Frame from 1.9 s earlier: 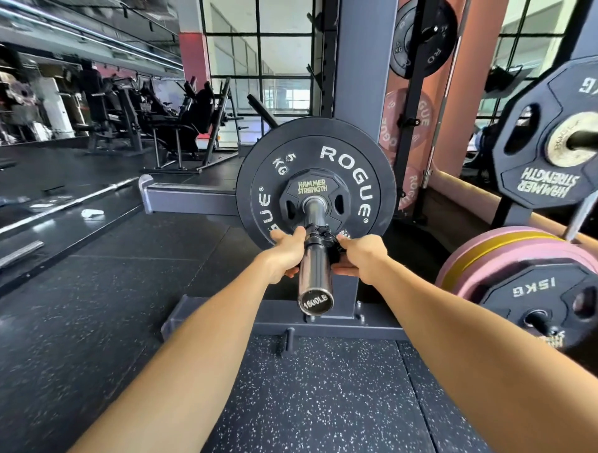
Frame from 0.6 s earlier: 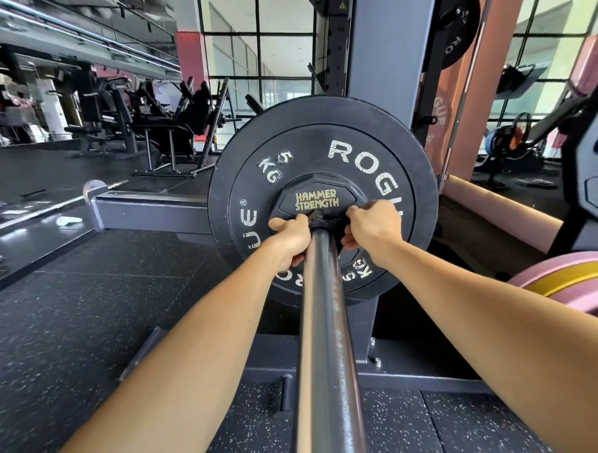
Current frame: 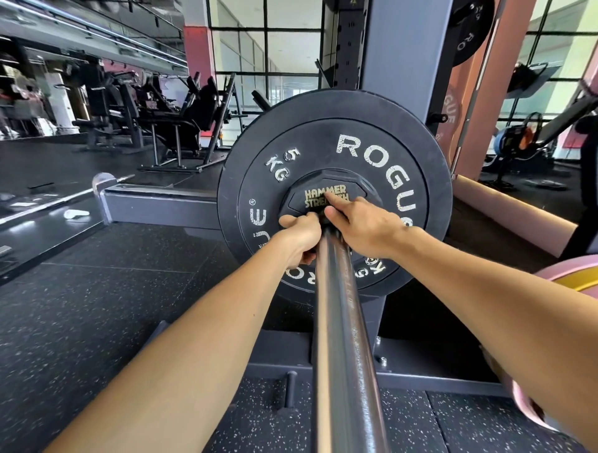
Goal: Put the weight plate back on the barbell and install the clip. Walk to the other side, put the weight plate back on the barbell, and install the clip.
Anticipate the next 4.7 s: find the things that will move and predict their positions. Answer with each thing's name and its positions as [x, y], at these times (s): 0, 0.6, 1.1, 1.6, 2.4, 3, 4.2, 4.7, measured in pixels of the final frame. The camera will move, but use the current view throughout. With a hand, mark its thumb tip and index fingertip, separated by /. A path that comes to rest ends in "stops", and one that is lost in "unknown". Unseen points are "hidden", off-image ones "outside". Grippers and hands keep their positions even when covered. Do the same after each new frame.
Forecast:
black barbell clip: [328, 224] [334, 222] [334, 225] [331, 224] [338, 183] [338, 183] hidden hidden
left hand: [311, 214]/[312, 229] [328, 184]/[319, 217] [318, 199]/[313, 218] [305, 206]/[306, 206] [316, 450]/[240, 437] unknown
right hand: [325, 204]/[322, 189] [351, 237]/[345, 246] [353, 241]/[345, 248] [357, 222]/[349, 230] [456, 408]/[410, 384] unknown

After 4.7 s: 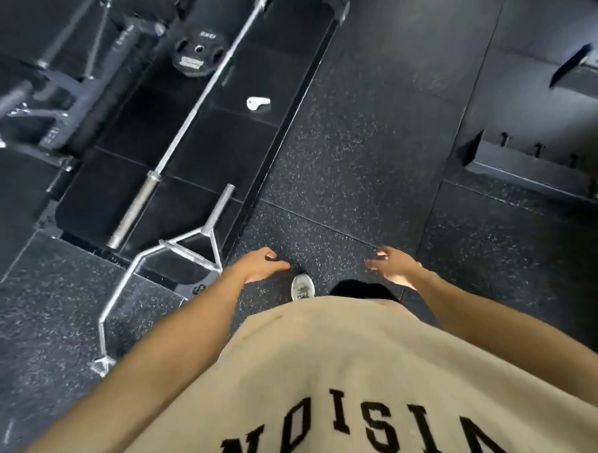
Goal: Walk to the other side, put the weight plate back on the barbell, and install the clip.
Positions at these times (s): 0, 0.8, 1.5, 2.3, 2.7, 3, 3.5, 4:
left hand: [290, 259]/[276, 252] [350, 12]/[336, 25] outside outside outside outside outside outside
right hand: [363, 255]/[376, 247] [399, 29]/[406, 38] outside outside outside outside outside outside

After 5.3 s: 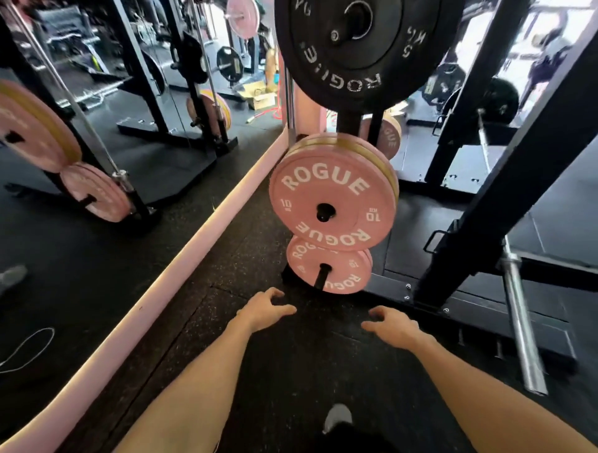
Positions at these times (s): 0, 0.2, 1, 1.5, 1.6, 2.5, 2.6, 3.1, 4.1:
black Rogue 5 kg plate: [360, 21] [360, 21] outside [359, 7] [359, 8] [340, 8] [336, 14] [344, 35] outside
left hand: [296, 306]/[282, 296] [296, 236]/[283, 228] outside outside outside outside outside outside outside
right hand: [360, 320]/[369, 312] [355, 253]/[363, 245] outside outside outside outside outside outside unknown

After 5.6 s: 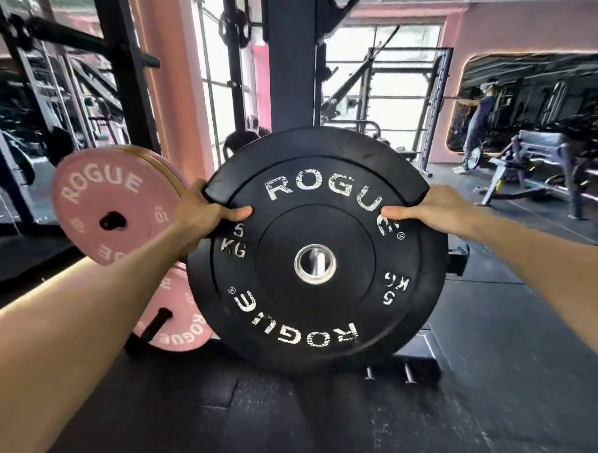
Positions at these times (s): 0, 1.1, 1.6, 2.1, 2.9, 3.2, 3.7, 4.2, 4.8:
black Rogue 5 kg plate: [317, 254] [322, 327] [321, 315] [322, 286] [325, 254] [325, 248] [325, 248] [318, 253] [318, 253]
left hand: [254, 213]/[230, 196] [266, 325]/[244, 302] [256, 336]/[233, 307] [266, 298]/[249, 274] [278, 260]/[264, 238] [280, 253]/[266, 234] [282, 252]/[264, 235] [292, 263]/[285, 249] [265, 168]/[251, 157]
right hand: [381, 212]/[390, 210] [361, 327]/[375, 308] [360, 341]/[399, 298] [355, 300]/[385, 267] [348, 262]/[375, 232] [348, 255]/[375, 228] [348, 254]/[377, 223] [346, 266]/[356, 254] [334, 173]/[339, 160]

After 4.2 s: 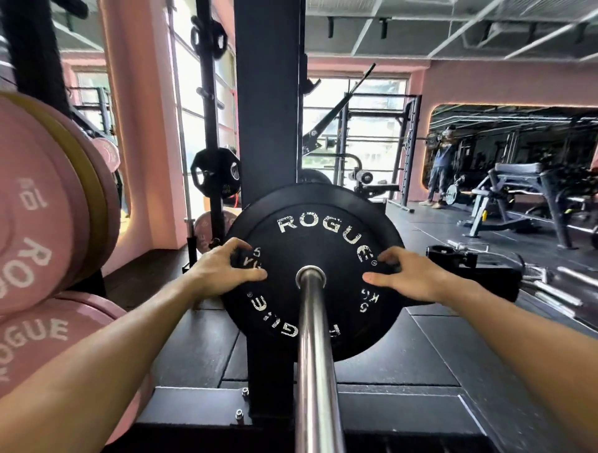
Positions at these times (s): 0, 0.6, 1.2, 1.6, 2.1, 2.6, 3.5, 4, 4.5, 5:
left hand: [265, 273]/[253, 251] [197, 16]/[180, 39] outside unknown
right hand: [362, 276]/[374, 258] [347, 61]/[349, 68] outside outside outside outside outside outside outside unknown

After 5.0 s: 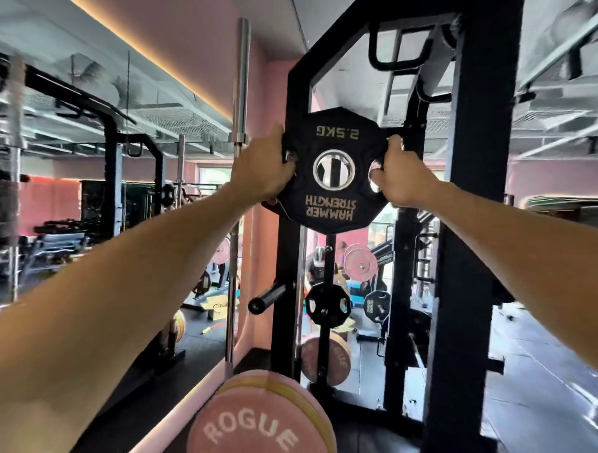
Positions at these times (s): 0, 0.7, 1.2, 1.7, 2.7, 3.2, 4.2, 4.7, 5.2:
black Hammer Strength 2.5 kg plate: [334, 171] [551, 219] outside outside outside outside outside outside outside
left hand: [292, 157]/[283, 143] [474, 189]/[447, 152] outside outside outside outside outside outside outside
right hand: [374, 168]/[387, 156] outside outside outside outside outside outside outside outside

